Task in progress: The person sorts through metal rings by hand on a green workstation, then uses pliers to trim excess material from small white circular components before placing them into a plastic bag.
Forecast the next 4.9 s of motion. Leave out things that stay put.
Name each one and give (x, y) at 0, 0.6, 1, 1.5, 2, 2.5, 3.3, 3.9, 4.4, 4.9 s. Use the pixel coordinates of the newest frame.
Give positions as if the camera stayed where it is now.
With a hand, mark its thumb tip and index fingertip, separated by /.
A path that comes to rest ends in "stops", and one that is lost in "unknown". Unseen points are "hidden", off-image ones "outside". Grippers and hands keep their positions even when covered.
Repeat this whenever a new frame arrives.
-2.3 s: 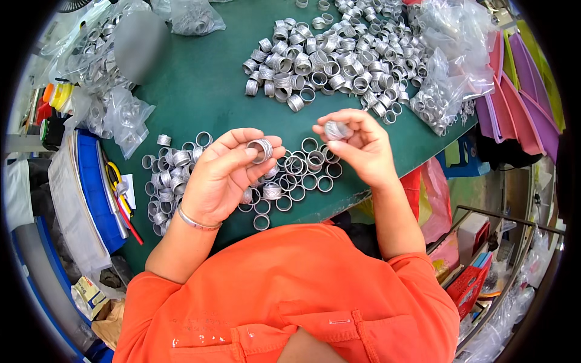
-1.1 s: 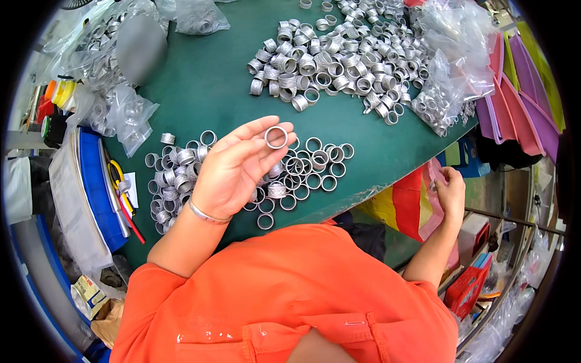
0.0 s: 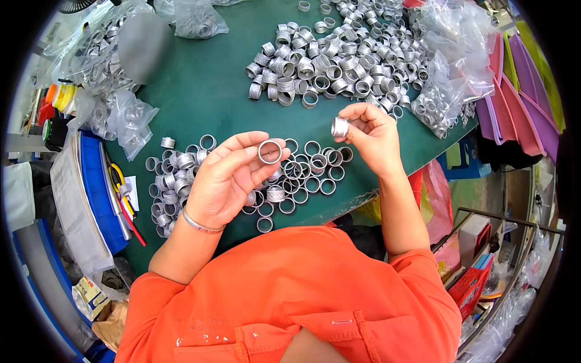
silver metal ring: (340, 128) (335, 162) stops
silver metal ring: (310, 99) (310, 99) (311, 106) (426, 165) hidden hidden hidden hidden hidden hidden
silver metal ring: (391, 119) (391, 119) (391, 119) (391, 119) (394, 124) (392, 137) (340, 142) stops
silver metal ring: hidden hidden hidden (380, 112) (380, 112) (380, 112) (381, 114) (443, 174) hidden hidden
silver metal ring: hidden hidden hidden hidden hidden hidden (373, 103) (373, 103) (376, 104) (386, 126)
right hand: (341, 125)/(338, 116) (341, 138)/(329, 139) (321, 112)/(319, 105) (423, 166)/(429, 169) (385, 128)/(393, 124) (385, 149)/(401, 128) (384, 118)/(390, 113) (449, 174)/(446, 167) (368, 107)/(375, 105) (380, 138)/(400, 113)

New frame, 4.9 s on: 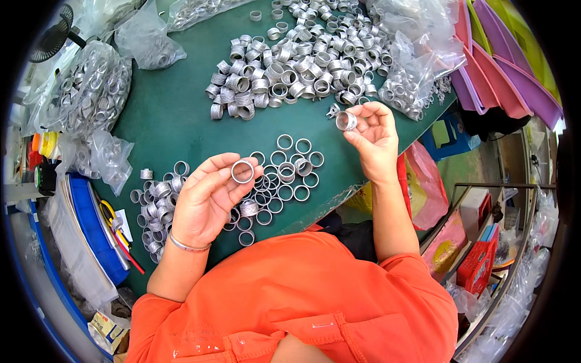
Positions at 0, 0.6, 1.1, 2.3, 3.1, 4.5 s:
silver metal ring: (242, 172) (242, 173) (246, 170) (84, 140) hidden hidden
silver metal ring: (346, 121) (355, 128) (400, 193) hidden hidden hidden
silver metal ring: hidden hidden hidden hidden (203, 176) (218, 185)
left hand: (226, 170)/(238, 157) (225, 170)/(237, 156) (230, 169)/(242, 156) (88, 135)/(85, 133) (201, 170)/(206, 160) (215, 180)/(221, 169)
right hand: (347, 133)/(364, 104) (368, 121)/(344, 117) (415, 145)/(415, 144) (334, 137)/(330, 131) (354, 109)/(350, 106) (333, 134)/(335, 138)

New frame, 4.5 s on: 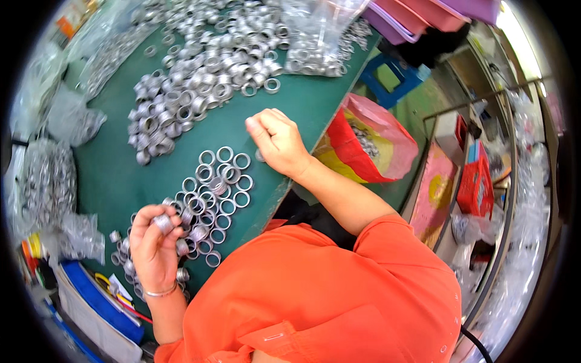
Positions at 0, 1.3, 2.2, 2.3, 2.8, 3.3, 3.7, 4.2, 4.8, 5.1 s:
silver metal ring: (163, 224) (174, 226) stops
silver metal ring: (271, 85) (271, 85) (272, 83) (272, 90) (254, 113) (222, 171) stops
silver metal ring: hidden hidden hidden hidden hidden hidden (275, 92) (276, 111) hidden hidden
silver metal ring: hidden hidden hidden hidden hidden hidden hidden (277, 87) (289, 87) (275, 93)
left hand: (158, 220)/(159, 209) (170, 221)/(171, 211) stops
right hand: (248, 130)/(254, 133) (259, 164)/(251, 127) (277, 91)/(279, 85) (276, 97)/(280, 89) (267, 121)/(263, 93) (257, 97)/(262, 88) (280, 90)/(274, 85) (284, 107)/(282, 97) (293, 89)/(301, 82) (276, 102)/(286, 76)

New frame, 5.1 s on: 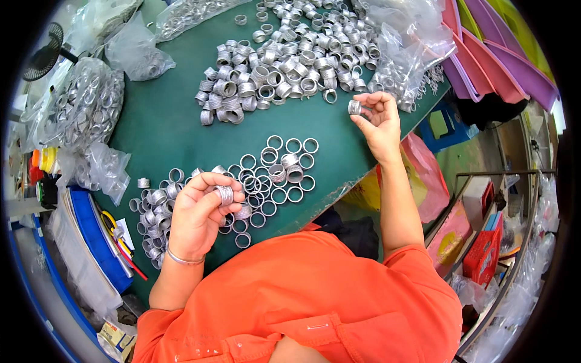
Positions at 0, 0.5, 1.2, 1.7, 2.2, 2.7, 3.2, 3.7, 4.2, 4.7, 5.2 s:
silver metal ring: (224, 195) (225, 192) (227, 186) (85, 96) (180, 150) (241, 163) (244, 180) (232, 173) (236, 179) (240, 180) hidden
silver metal ring: (355, 107) (429, 156) hidden hidden hidden hidden hidden hidden hidden hidden hidden
silver metal ring: (330, 95) (330, 95) (322, 113) (287, 150) hidden hidden hidden hidden hidden hidden hidden
left hand: (222, 189)/(229, 180) (229, 187)/(235, 178) (219, 179)/(230, 170) (93, 94)/(83, 90) (182, 152)/(184, 118) (221, 182)/(224, 155) (240, 206)/(233, 180) (215, 181)/(217, 169) (225, 187)/(230, 183) (209, 178)/(215, 169) (206, 204)/(202, 192)
right hand: (353, 116)/(370, 96) (424, 150)/(428, 141) (322, 125)/(329, 113) (289, 149)/(290, 141) (256, 160)/(251, 147) (250, 168)/(247, 162) (249, 164)/(256, 182) (238, 181)/(228, 159) (247, 164)/(233, 171) (247, 192)/(248, 154) (255, 134)/(258, 127)

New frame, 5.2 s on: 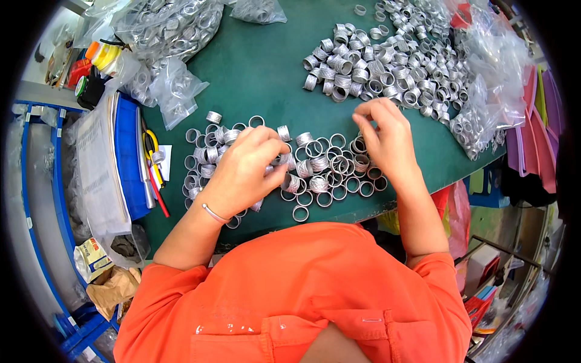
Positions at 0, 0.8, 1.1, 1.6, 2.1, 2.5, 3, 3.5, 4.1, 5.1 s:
silver metal ring: hidden (350, 93) (357, 105) hidden hidden hidden hidden hidden hidden hidden
silver metal ring: hidden hidden hidden (341, 89) (340, 100) (461, 160) hidden hidden hidden hidden
silver metal ring: hidden hidden hidden hidden (309, 61) (309, 61) (308, 59) (334, 110) (301, 120) hidden
left hand: (282, 164)/(285, 151) (303, 145)/(304, 135) (310, 143)/(310, 134) (306, 155)/(308, 139) (306, 150)/(308, 137) (285, 80)/(290, 70) (302, 58)/(302, 53) (326, 105)/(333, 113) (310, 130)/(304, 106) (289, 116)/(291, 109)
right hand: (356, 118)/(361, 114) (351, 106)/(357, 94) (360, 117)/(364, 92) (334, 112)/(335, 111) (342, 113)/(349, 90) (453, 167)/(462, 154) (452, 166)/(455, 160) (340, 122)/(340, 93) (349, 113)/(350, 113) (426, 145)/(427, 139)

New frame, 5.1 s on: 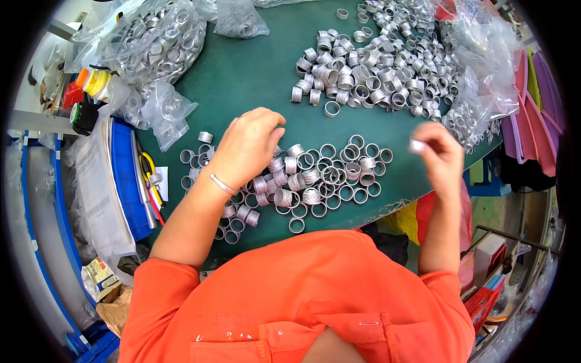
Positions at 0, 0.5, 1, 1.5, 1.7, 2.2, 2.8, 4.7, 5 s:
silver metal ring: (332, 109) (335, 109) (363, 141) hidden hidden hidden hidden hidden hidden
silver metal ring: hidden hidden (326, 97) (317, 97) (330, 105) (369, 131) hidden hidden hidden
silver metal ring: hidden hidden hidden hidden hidden hidden hidden (365, 74) (365, 98)
left hand: (279, 130)/(280, 123) (329, 118)/(329, 111) (343, 148)/(348, 141) (313, 93)/(306, 86) (315, 96)/(309, 91) (335, 119)/(345, 116) (300, 105)/(286, 100) (305, 139)/(304, 131) (311, 139)/(313, 128)
right hand: (419, 147)/(419, 141) (450, 171)/(450, 165) (372, 133)/(365, 124) (470, 197)/(474, 190) (455, 175)/(459, 169) (372, 143)/(379, 124) (456, 174)/(460, 167) (370, 87)/(376, 81) (369, 112)/(386, 78)

